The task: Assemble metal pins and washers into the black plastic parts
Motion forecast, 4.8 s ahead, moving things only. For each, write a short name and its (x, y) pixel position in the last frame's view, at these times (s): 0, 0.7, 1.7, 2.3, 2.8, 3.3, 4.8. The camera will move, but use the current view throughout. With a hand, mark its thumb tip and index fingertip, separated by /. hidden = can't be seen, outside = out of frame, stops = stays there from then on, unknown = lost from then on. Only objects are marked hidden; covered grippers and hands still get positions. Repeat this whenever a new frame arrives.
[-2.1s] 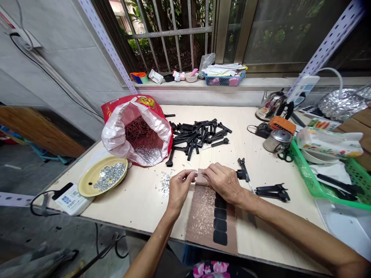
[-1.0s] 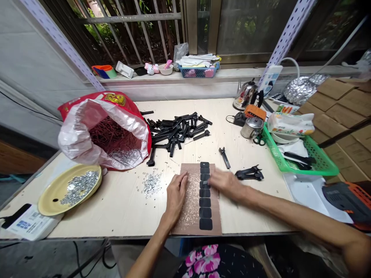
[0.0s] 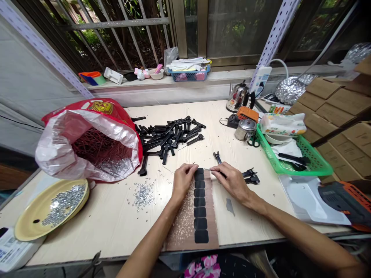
black plastic part with pin: (211, 171) (197, 177) (195, 183) (205, 182) (203, 186) hidden hidden
left hand: (198, 166)/(199, 168) (192, 175)/(193, 175) (190, 181)/(190, 182) (187, 181)/(191, 180) (183, 181)/(186, 178) (181, 181)/(184, 177) (141, 187)/(144, 184)
right hand: (214, 172)/(209, 170) (202, 179)/(198, 177) (199, 186)/(194, 182) (211, 181)/(208, 180) (206, 193)/(206, 194) unknown

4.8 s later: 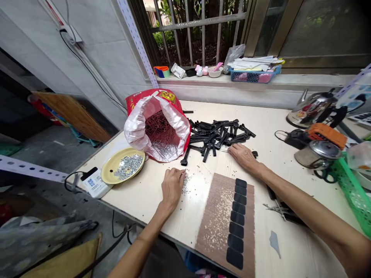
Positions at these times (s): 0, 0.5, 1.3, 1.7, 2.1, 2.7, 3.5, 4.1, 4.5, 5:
black plastic part with pin: (227, 151) (219, 167) (218, 183) (221, 184) (224, 188) (240, 229) (243, 215) (245, 211) hidden hidden
left hand: (184, 173)/(186, 171) (194, 169)/(195, 170) (212, 182)/(213, 179) (216, 184)/(216, 181) (219, 187)/(220, 186) (223, 191)/(225, 185) (223, 190)/(224, 184) (221, 191)/(223, 184) (219, 189)/(222, 184) (205, 156)/(205, 151)
right hand: (231, 151)/(230, 152) (226, 170)/(219, 166) (226, 187)/(222, 183) (227, 188)/(223, 185) (230, 192)/(225, 190) (250, 215)/(245, 215) (252, 213)/(248, 216) (252, 215)/(251, 219) (255, 175)/(254, 177) (219, 151)/(219, 153)

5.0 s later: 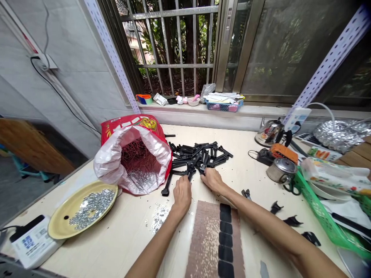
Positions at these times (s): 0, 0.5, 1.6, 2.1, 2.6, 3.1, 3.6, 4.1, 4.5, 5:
bunch of black plastic parts: (190, 175) (185, 184) (172, 187) (178, 182) (178, 185) (132, 220) (110, 234) (108, 242) (106, 243) (122, 238)
left hand: (189, 183)/(189, 177) (195, 188)/(197, 189) (187, 185)/(184, 179) (192, 186)/(191, 185) (190, 185)/(190, 184) (151, 219)/(151, 212) (128, 232)/(127, 224) (119, 242)/(116, 228) (116, 244)/(114, 229) (130, 241)/(132, 229)
right hand: (203, 176)/(203, 178) (196, 197)/(197, 198) (202, 173)/(200, 173) (208, 159)/(209, 154) (196, 174)/(197, 171) (165, 190)/(163, 191) unknown

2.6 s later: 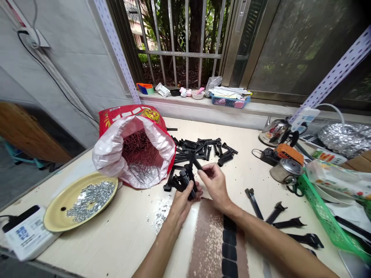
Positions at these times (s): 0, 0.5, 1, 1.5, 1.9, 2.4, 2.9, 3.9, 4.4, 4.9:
bunch of black plastic parts: (183, 181) (135, 215) (111, 228) (109, 237) (107, 237) (125, 233) (110, 233) (119, 225) (116, 221) (112, 223)
left hand: (195, 181)/(195, 179) (156, 215)/(154, 207) (131, 227)/(129, 219) (122, 238)/(118, 222) (118, 239)/(115, 223) (134, 237)/(135, 224) (130, 230)/(133, 224) (132, 230)/(135, 224) (126, 230)/(125, 217) (127, 227)/(129, 217)
right hand: (203, 170)/(204, 167) (170, 186)/(167, 186) unknown

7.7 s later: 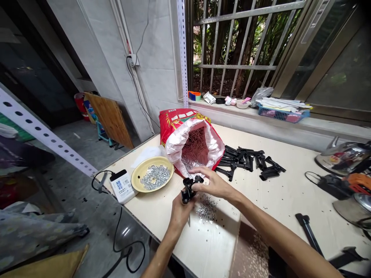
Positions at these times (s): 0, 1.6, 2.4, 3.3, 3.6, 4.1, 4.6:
bunch of black plastic parts: (190, 189) (215, 186) (243, 187) (247, 174) (261, 187) stops
left hand: (197, 196)/(195, 195) (221, 197)/(215, 201) (249, 186)/(247, 190) (253, 186)/(248, 172) (251, 190)/(256, 175) (316, 230)/(336, 216) (270, 260)/(295, 251)
right hand: (194, 185)/(190, 173) (224, 173)/(226, 175) (251, 187)/(237, 192) unknown

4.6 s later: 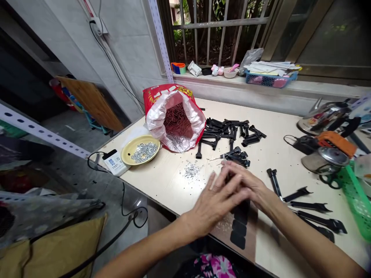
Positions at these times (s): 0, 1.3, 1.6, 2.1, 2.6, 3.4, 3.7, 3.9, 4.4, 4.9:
black plastic part with pin: hidden (205, 172) (211, 175) (218, 177) (225, 178) (226, 180) (227, 179) stops
left hand: (227, 199)/(245, 191) (200, 171)/(201, 170) (205, 174)/(206, 172) (214, 176)/(214, 176) (224, 175)/(221, 176) (224, 177)/(222, 180) (226, 178)/(223, 182) (226, 178)/(223, 182) (227, 176)/(224, 181) (227, 176)/(225, 180)
right hand: (225, 167)/(222, 165) (211, 175)/(208, 174) (215, 177)/(216, 178) (222, 180)/(220, 179) (230, 180)/(228, 182) (231, 180)/(232, 183) (232, 181)/(231, 182) (231, 182)/(231, 182) (235, 180)/(234, 183) (235, 179)/(234, 181)

